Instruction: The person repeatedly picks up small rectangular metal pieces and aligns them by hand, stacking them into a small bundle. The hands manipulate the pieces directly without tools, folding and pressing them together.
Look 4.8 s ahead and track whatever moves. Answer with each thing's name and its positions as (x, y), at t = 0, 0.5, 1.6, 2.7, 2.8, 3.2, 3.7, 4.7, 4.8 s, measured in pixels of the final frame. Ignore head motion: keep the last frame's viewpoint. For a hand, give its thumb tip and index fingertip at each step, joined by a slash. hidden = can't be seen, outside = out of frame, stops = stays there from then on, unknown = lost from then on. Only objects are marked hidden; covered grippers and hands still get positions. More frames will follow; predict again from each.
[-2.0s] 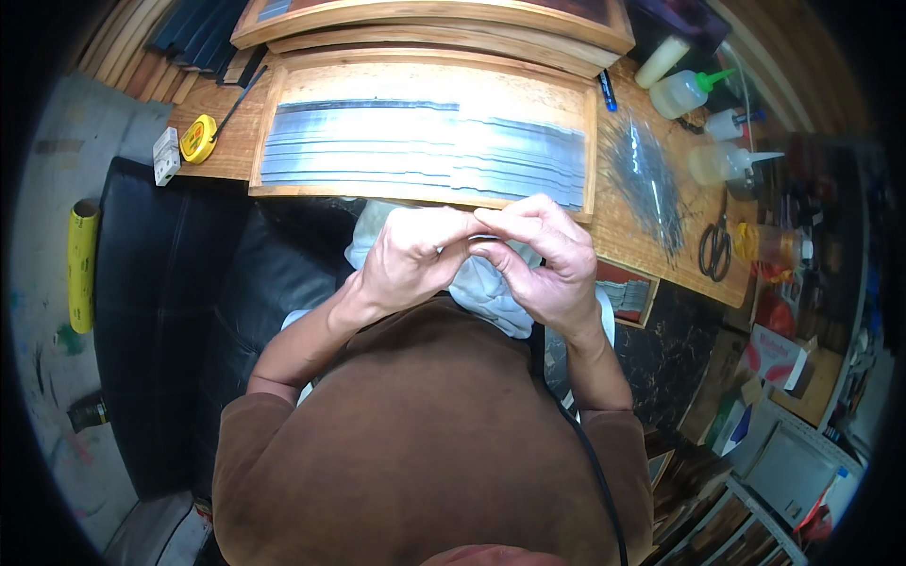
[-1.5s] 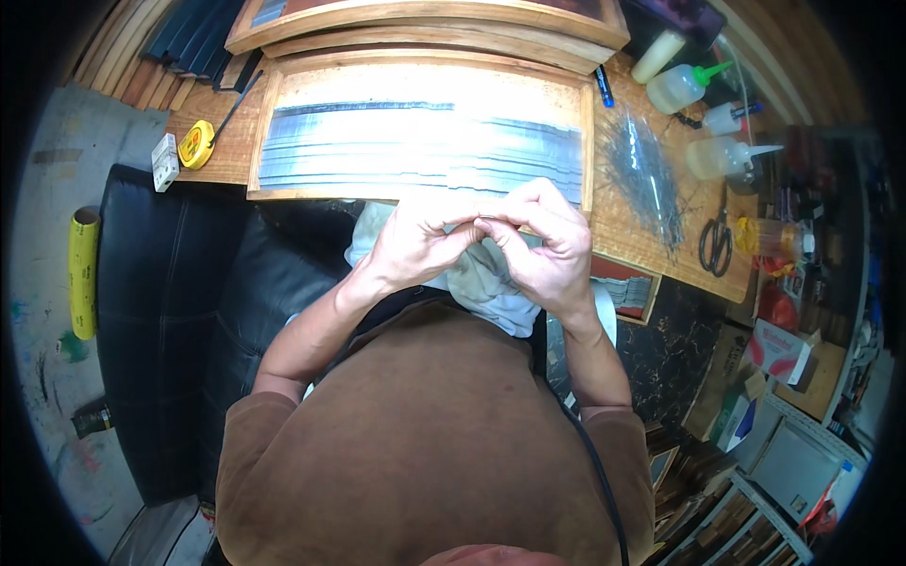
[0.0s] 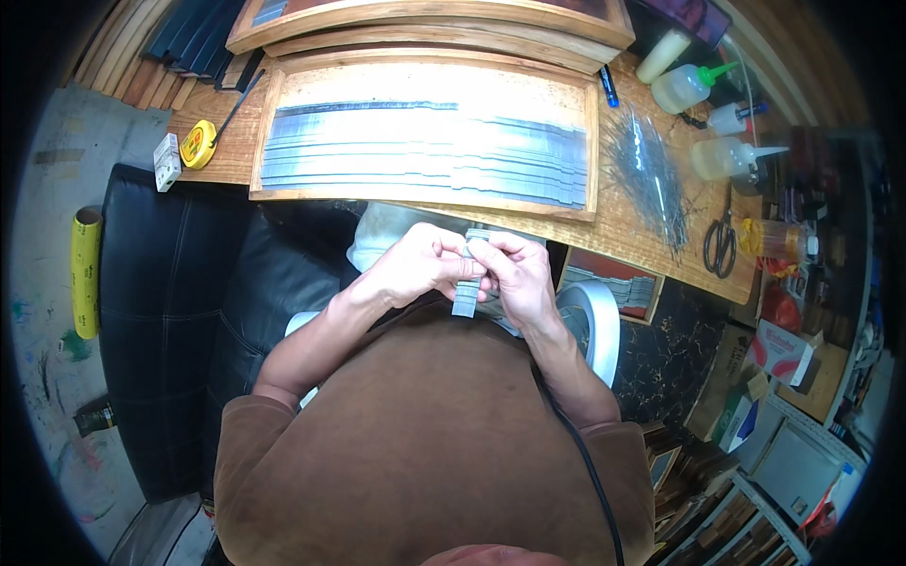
left hand: (484, 264)/(489, 271) (484, 254)/(488, 262) (473, 267)/(479, 237) (470, 268)/(478, 240) (471, 268)/(478, 240) (475, 271)/(482, 243) (478, 272)/(487, 248) (476, 288)/(481, 288) (478, 286)/(481, 287)
right hand: (477, 241)/(468, 251) (481, 231)/(468, 240) (613, 229)/(535, 215) (622, 233)/(544, 219) (622, 232)/(544, 218) (619, 229)/(536, 217) (615, 226)/(539, 214) (463, 258)/(467, 263) (473, 248)/(476, 261)

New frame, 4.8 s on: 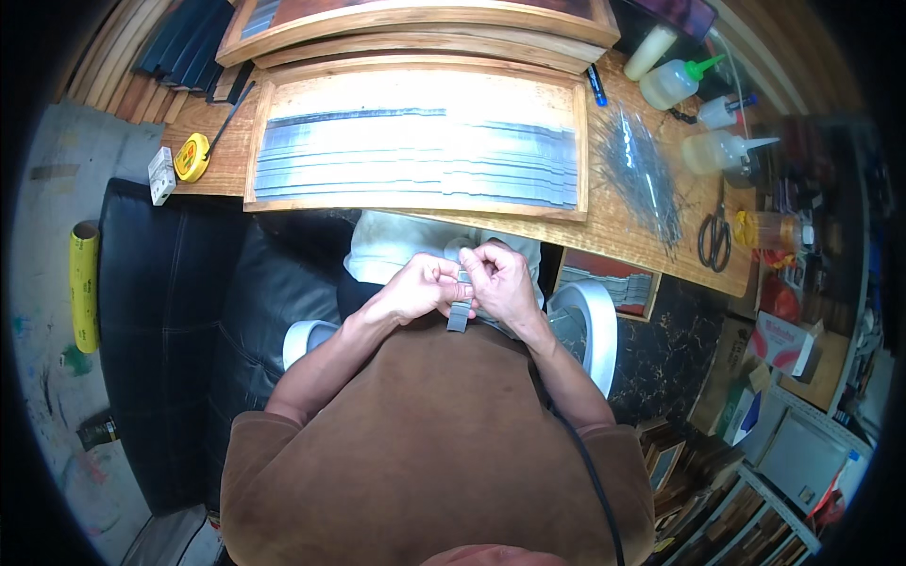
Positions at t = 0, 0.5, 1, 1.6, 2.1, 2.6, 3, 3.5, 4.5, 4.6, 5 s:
bundle of thin grey metal pieces: (463, 293) (465, 277) (468, 276) (459, 285) (470, 253) (469, 264) (468, 271) (466, 279) (466, 242) (447, 259) (425, 278)
white cloth rag: (432, 246) (457, 263) (455, 268) (450, 262) (412, 249) stops
left hand: (473, 289)/(476, 290) (475, 270)/(476, 270) (482, 280)/(489, 276) (474, 285)/(473, 287) (471, 253)/(480, 249) (474, 227)/(499, 212) (481, 232)/(503, 214) (478, 272)/(485, 276) (469, 245)/(489, 228) (458, 259)/(469, 247) (433, 284)/(440, 274)
right hand: (466, 252)/(470, 264) (515, 251)/(517, 246) (470, 271)/(472, 261) (506, 237)/(513, 228) (473, 258)/(476, 236) (478, 230)/(475, 207) (479, 232)/(474, 213) (471, 253)/(468, 260) (468, 245)/(465, 228) (449, 259)/(448, 241) (431, 285)/(423, 265)

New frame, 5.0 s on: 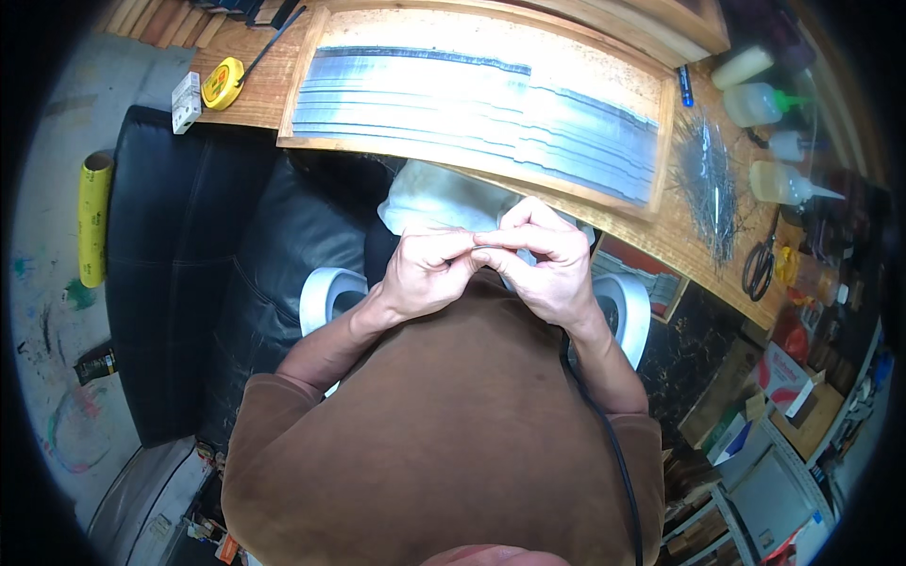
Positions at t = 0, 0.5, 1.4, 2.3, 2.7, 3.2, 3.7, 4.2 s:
bundle of thin grey metal pieces: (476, 248) (475, 248) (468, 245) (490, 259) (478, 254) stops
left hand: (481, 254)/(492, 245) (483, 258)/(493, 251) (483, 256)/(480, 257) (487, 266)/(498, 260) (482, 267)/(473, 267) (482, 266)/(475, 269) (485, 265)/(487, 263) (486, 265)/(491, 260)
right hand: (482, 257)/(479, 234) (479, 257)/(477, 241) (470, 255)/(472, 240) (510, 242)/(521, 229) (479, 266)/(481, 244) stops

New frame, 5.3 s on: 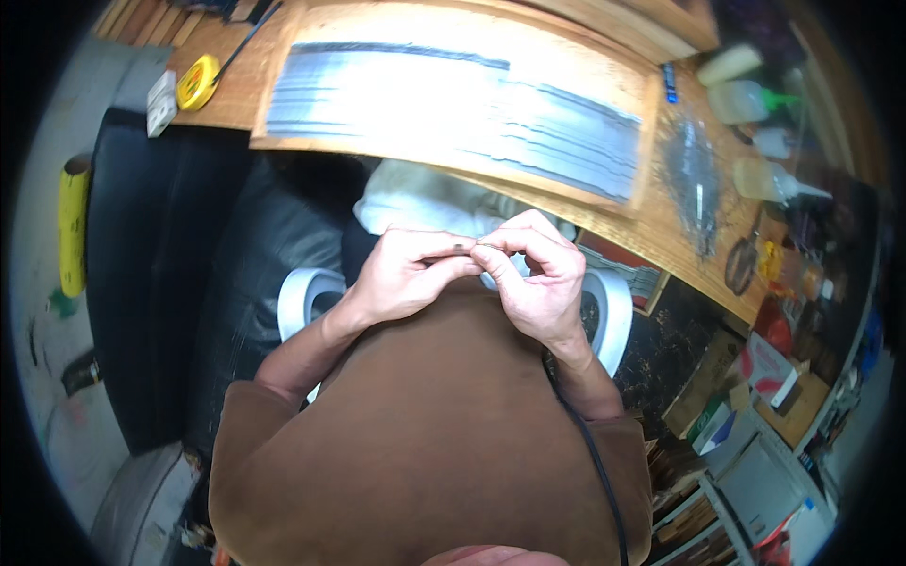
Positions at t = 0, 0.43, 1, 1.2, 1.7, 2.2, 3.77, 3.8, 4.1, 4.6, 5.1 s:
bundle of thin grey metal pieces: (463, 249) (516, 224) (522, 204) (522, 208) (512, 251) (491, 242) (454, 256) (454, 256) (453, 262) stops
left hand: (473, 261)/(480, 248) (511, 232)/(536, 212) (511, 200)/(551, 194) (525, 207)/(567, 198) (515, 266)/(522, 264) (506, 236)/(508, 241) (462, 267)/(471, 255) (462, 267)/(471, 255) (460, 269)/(470, 256) stops
right hand: (484, 254)/(486, 243) (605, 230)/(609, 224) (528, 207)/(529, 188) (528, 210)/(530, 194) (513, 241)/(513, 234) (500, 212)/(491, 218) (461, 263)/(455, 249) (461, 263)/(455, 249) (457, 272)/(454, 255) stops

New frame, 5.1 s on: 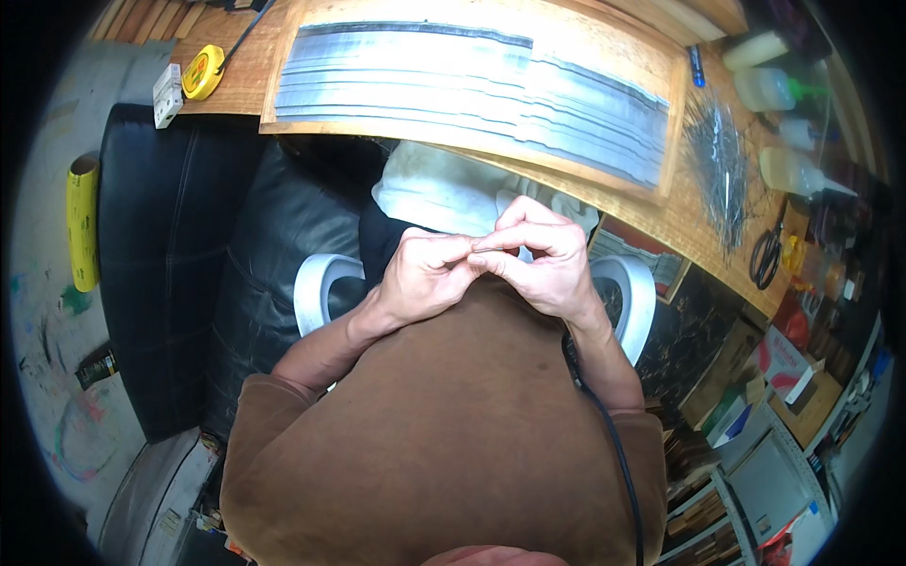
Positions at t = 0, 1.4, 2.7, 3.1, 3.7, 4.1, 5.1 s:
bundle of thin grey metal pieces: (473, 252) (474, 245) (476, 247) (477, 247) (477, 245) (484, 243) (559, 195)
left hand: (487, 259)/(495, 248) (487, 256)/(497, 245) (487, 259)/(492, 248) (488, 259)/(492, 247) (492, 260)/(494, 248) (492, 255)/(496, 245) (547, 191)/(587, 187)
right hand: (477, 258)/(475, 243) (484, 252)/(492, 240) (486, 254)/(493, 247) (488, 253)/(496, 246) (489, 249)/(500, 244) (499, 243)/(509, 240) (561, 200)/(567, 175)

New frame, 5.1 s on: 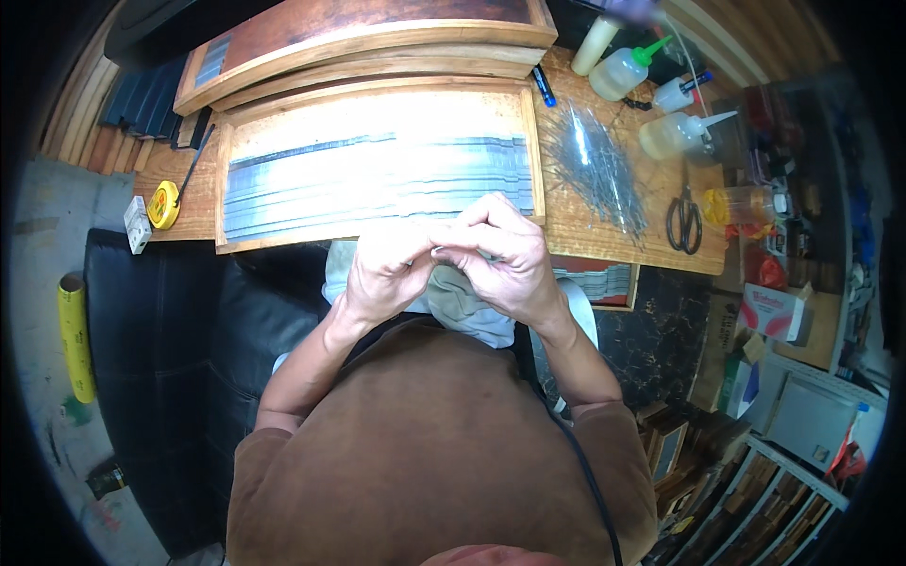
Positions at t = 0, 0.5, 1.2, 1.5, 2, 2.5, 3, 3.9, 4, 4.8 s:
bundle of thin grey metal pieces: (439, 249) (440, 292) (434, 289) (418, 308) stops
left hand: (435, 249)/(460, 234) (451, 309)/(453, 305) (443, 298)/(444, 298) (428, 312)/(433, 304) (434, 316)/(437, 308) (431, 315)/(439, 309) (433, 319)/(439, 307) (434, 318)/(440, 306) (435, 318)/(440, 306) (433, 312)/(438, 298)
right hand: (442, 252)/(433, 231) (442, 288)/(441, 282) (431, 284)/(428, 274) (421, 311)/(415, 298) (420, 315)/(415, 300) (421, 315)/(417, 301) (425, 315)/(424, 302) (428, 310)/(429, 303) (428, 310)/(430, 303) (444, 297)/(449, 293)

